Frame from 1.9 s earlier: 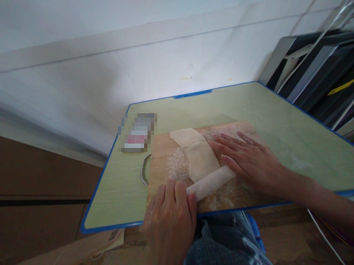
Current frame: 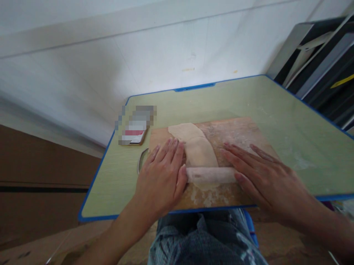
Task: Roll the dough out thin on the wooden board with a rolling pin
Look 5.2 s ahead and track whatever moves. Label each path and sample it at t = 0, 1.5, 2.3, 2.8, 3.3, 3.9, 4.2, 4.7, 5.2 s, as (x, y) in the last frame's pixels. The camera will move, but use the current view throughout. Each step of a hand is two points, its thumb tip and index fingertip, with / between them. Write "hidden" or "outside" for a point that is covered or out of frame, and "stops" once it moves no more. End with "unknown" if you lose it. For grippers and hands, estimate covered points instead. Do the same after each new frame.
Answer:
floured wooden rolling pin: (211, 175) (247, 117) (252, 108) (257, 104) (259, 104) (255, 105) (231, 126) (199, 147) (196, 142)
flat sheet of dough: (199, 153) (198, 157) (216, 183) (197, 144) (201, 155) (205, 164) stops
left hand: (185, 166)/(185, 146) (184, 147)/(206, 141) (209, 169)/(217, 169) (191, 157)/(187, 129) unknown
right hand: (235, 177)/(220, 155) (270, 140)/(274, 134) (274, 138)/(280, 132) (275, 137)/(281, 131) (275, 137)/(280, 131) (272, 137)/(277, 133) (261, 141)/(261, 137) (213, 151)/(218, 144) (205, 141)/(204, 132)

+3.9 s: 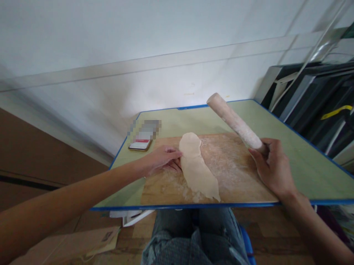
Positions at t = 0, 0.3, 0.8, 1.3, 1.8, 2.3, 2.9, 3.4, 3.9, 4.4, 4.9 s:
floured wooden rolling pin: (236, 123) (219, 139) (193, 155) (191, 150) (193, 142) (193, 140) (193, 149) (192, 147) (194, 141) (194, 138) (192, 143)
left hand: (187, 154)/(183, 162) (164, 133)/(164, 136) (183, 162)/(174, 157) (184, 145)/(178, 147) (176, 129)/(174, 133) (173, 127)/(173, 133) (171, 147)/(175, 145) (176, 138)/(174, 142) (174, 126)/(174, 132) (177, 125)/(176, 131) (176, 135)/(173, 140)
right hand: (250, 149)/(255, 145) (241, 151)/(243, 149) (204, 159)/(210, 153) (198, 150)/(199, 143) (195, 131)/(205, 140) (199, 123)/(206, 132) (200, 140)/(200, 139) (200, 137)/(205, 145) unknown

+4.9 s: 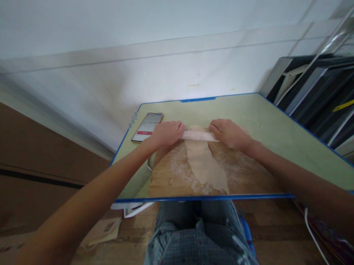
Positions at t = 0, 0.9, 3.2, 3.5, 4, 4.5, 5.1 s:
floured wooden rolling pin: (198, 135) (197, 131) (199, 132) (200, 135) (199, 129) (198, 128) (197, 132)
right hand: (210, 126)/(212, 134) (205, 121)/(211, 129) (212, 124)/(211, 128) (212, 130)/(212, 135) (208, 120)/(209, 125) (210, 118)/(210, 122) (207, 127)/(211, 133)

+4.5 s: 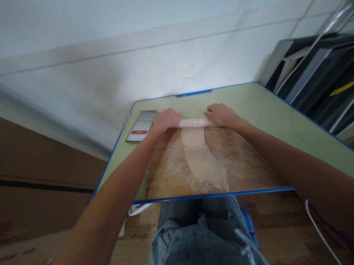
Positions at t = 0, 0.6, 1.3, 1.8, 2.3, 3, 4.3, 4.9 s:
floured wooden rolling pin: (195, 123) (194, 127) (193, 122) (192, 119) (191, 118) stops
left hand: (178, 115)/(175, 118) (177, 122)/(174, 128) (177, 113)/(175, 116) (181, 111)/(177, 119) (180, 122)/(180, 126) (193, 124)/(193, 123) (200, 146)/(195, 140) (204, 158)/(196, 152)
right hand: (207, 112)/(207, 116) (203, 121)/(208, 127) (201, 112)/(204, 118) (195, 113)/(200, 119) (203, 119)/(206, 118) (202, 118)/(207, 118) stops

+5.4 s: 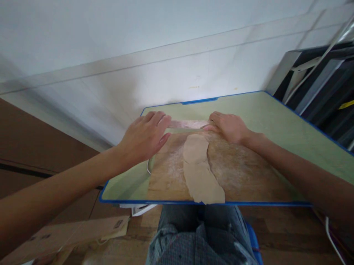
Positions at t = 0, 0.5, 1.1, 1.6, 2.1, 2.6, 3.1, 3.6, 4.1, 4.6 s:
floured wooden rolling pin: (194, 124) (196, 149) (193, 144) (196, 138) (197, 146) (194, 148) (197, 140) (198, 140) (196, 144) (196, 138)
left hand: (170, 135)/(169, 128) (183, 145)/(177, 152) (184, 134)/(180, 140) (182, 122)/(178, 131) (181, 144)/(185, 140) (183, 140)/(185, 138) (183, 126)/(181, 131) (181, 128)/(180, 128) (183, 133)/(179, 134) (180, 125)/(177, 133)
right hand: (204, 126)/(210, 125) (204, 151)/(216, 148) (200, 141)/(204, 138) (202, 124)/(205, 128) (206, 140)/(207, 143) (203, 146)/(204, 136) (203, 128)/(203, 126) (207, 128)/(207, 130) (204, 139)/(206, 134) (203, 128)/(210, 136)

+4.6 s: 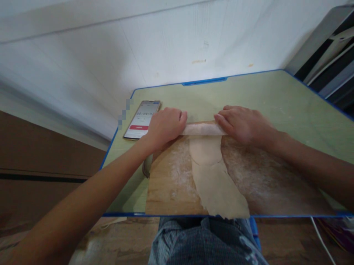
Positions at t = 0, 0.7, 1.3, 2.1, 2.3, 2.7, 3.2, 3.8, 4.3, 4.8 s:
floured wooden rolling pin: (204, 130) (203, 120) (207, 142) (205, 121) (205, 118) (206, 118) (212, 142) (211, 131) (214, 124) (212, 134)
left hand: (183, 112)/(178, 122) (179, 107)/(178, 110) (194, 138)/(189, 132) (195, 100)/(184, 112) (198, 97)/(187, 113) (199, 100)/(189, 115) (203, 121)/(197, 125) (208, 105)/(198, 113) (202, 100)/(197, 104) (200, 117)/(193, 122)
right hand: (216, 117)/(220, 126) (210, 107)/(215, 117) (228, 152)/(221, 137) (218, 111)/(225, 120) (216, 108)/(226, 118) (211, 121)/(218, 116) (222, 156)/(228, 145) (220, 134)/(226, 131) (226, 119)/(224, 122) unknown

